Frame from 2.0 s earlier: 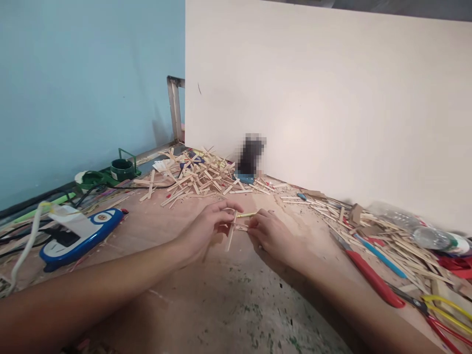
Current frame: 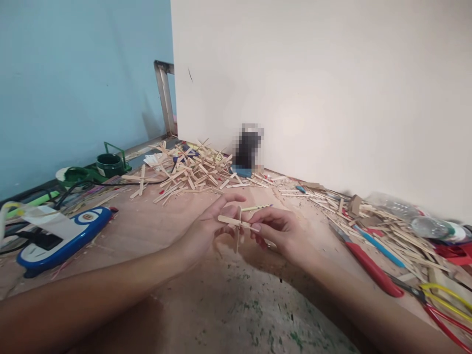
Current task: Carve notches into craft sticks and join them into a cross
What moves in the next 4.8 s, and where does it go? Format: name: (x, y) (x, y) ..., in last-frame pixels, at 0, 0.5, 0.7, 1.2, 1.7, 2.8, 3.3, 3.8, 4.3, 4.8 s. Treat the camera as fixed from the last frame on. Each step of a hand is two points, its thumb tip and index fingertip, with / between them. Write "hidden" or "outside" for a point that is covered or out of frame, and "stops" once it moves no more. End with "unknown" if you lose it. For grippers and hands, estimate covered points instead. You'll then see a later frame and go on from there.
wooden craft stick cross: (239, 224) (246, 219) (249, 224) (251, 237) (249, 237) (248, 234) (252, 239) (255, 234) (253, 221) (253, 222)
left hand: (247, 218)/(245, 203) (242, 212)/(244, 210) (252, 217)/(246, 221) (257, 225)/(247, 230) (254, 219)/(242, 224) (256, 230)/(244, 226) (257, 230)/(245, 223) (261, 227)/(247, 231) (258, 219)/(244, 223) (258, 218)/(244, 224)
right hand: (248, 226)/(250, 228) (256, 217)/(256, 220) (256, 218)/(257, 221) (248, 226)/(248, 227) (252, 229)/(250, 229) (247, 224)/(244, 223) (258, 239)/(255, 247) (260, 231)/(251, 239) (253, 235)/(252, 214) (252, 236)/(249, 215)

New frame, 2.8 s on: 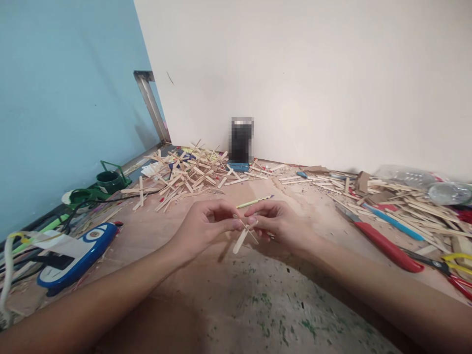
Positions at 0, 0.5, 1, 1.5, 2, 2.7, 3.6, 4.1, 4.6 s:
wooden craft stick cross: (246, 229) (249, 234) (252, 229) (248, 216) (249, 217) (248, 223) (250, 238) (252, 241) (248, 224)
left hand: (251, 224)/(240, 222) (252, 224)/(242, 219) (254, 221)/(245, 226) (250, 213)/(241, 219) (249, 213)/(240, 220) (254, 221)/(242, 226) (251, 232)/(244, 239) (253, 234)/(248, 240) (244, 212)/(242, 208)
right hand: (243, 219)/(242, 218) (252, 233)/(254, 241) (255, 225)/(250, 234) (249, 229)/(249, 209) (248, 231)/(246, 210) (256, 201)/(249, 217) (247, 232)/(262, 243) (249, 231)/(261, 243) (248, 219)/(254, 229)

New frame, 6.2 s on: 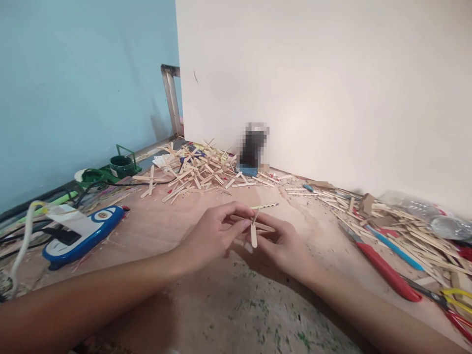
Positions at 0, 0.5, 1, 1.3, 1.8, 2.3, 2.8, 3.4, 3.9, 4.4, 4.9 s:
wooden craft stick cross: (253, 226) (253, 228) (252, 225) (249, 222) (247, 223) (245, 231) (246, 229) (241, 228) (241, 232) (239, 232) (245, 211)
left hand: (251, 221)/(253, 219) (255, 234)/(253, 224) (253, 227)/(249, 221) (249, 223)/(245, 217) (260, 243)/(258, 224) (257, 238)/(251, 237) (257, 236)/(255, 228) (269, 236)/(248, 232) (273, 238)/(254, 239) (265, 225)/(245, 239) (261, 214)/(240, 231)
right hand: (241, 237)/(234, 216) (242, 234)/(246, 192) (244, 233)/(243, 196) (248, 228)/(250, 208) (247, 227)/(252, 231) (247, 227)/(251, 234) (248, 222)/(250, 226) (247, 225)/(249, 232) (247, 226)/(252, 233) (251, 228)/(250, 235) (262, 206)/(259, 221)

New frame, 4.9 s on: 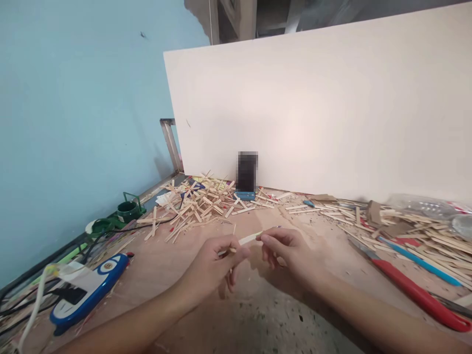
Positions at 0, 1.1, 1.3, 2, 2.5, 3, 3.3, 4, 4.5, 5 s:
wooden craft stick cross: (240, 243) (246, 251) (247, 254) (244, 235) (244, 242) (243, 244) (245, 238) (242, 247) stops
left hand: (253, 246)/(239, 266) (260, 260)/(249, 273) (261, 263)/(256, 270) (250, 241)/(242, 230) (251, 250)/(244, 254) (253, 257)/(244, 258) (245, 239)/(240, 233) (244, 248)/(241, 242) stops
right hand: (255, 235)/(258, 250) (248, 254)/(246, 251) (250, 253)/(252, 266) (257, 235)/(262, 256) (251, 246)/(264, 270) (251, 256)/(253, 269) (251, 249)/(256, 263) (247, 254)/(255, 272) (247, 255)/(253, 274) (248, 252)/(244, 250)

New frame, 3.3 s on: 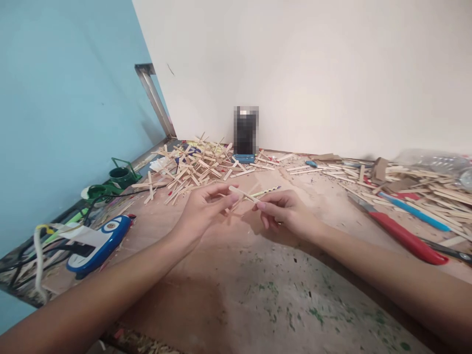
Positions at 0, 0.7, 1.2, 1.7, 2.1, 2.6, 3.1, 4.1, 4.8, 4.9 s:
wooden craft stick cross: (246, 196) (243, 204) (242, 205) (242, 204) (242, 200) (242, 199) (238, 201) (242, 199) stops
right hand: (252, 205)/(256, 218) (248, 210)/(256, 226) (247, 211)/(254, 228) (249, 209)/(245, 207) (254, 199)/(255, 215) (254, 199)/(255, 210) (248, 214)/(247, 205) (250, 205)/(252, 202) (250, 202)/(253, 205) (251, 199)/(255, 209)

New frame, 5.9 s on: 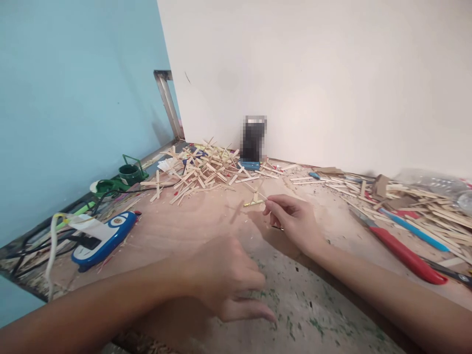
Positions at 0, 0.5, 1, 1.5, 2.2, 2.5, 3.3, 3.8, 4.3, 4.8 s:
wooden craft stick cross: (256, 197) (256, 195) (256, 196) (255, 192) (258, 188) (259, 187) (261, 188) (259, 193) (265, 195) (260, 197)
left hand: (279, 325)/(235, 298) (272, 319)/(237, 296) (270, 313)/(237, 295) (272, 318)/(237, 296) (272, 319)/(238, 295) (272, 319)/(240, 296) (270, 306)/(238, 287) stops
right hand: (263, 199)/(265, 213) (267, 198)/(263, 205) (269, 199)/(261, 198) (272, 196)/(273, 201) (278, 194)/(275, 200) (281, 193)/(277, 200) (279, 197)/(277, 204) (274, 198)/(276, 209) (272, 206)/(273, 217) (270, 226)/(259, 229)

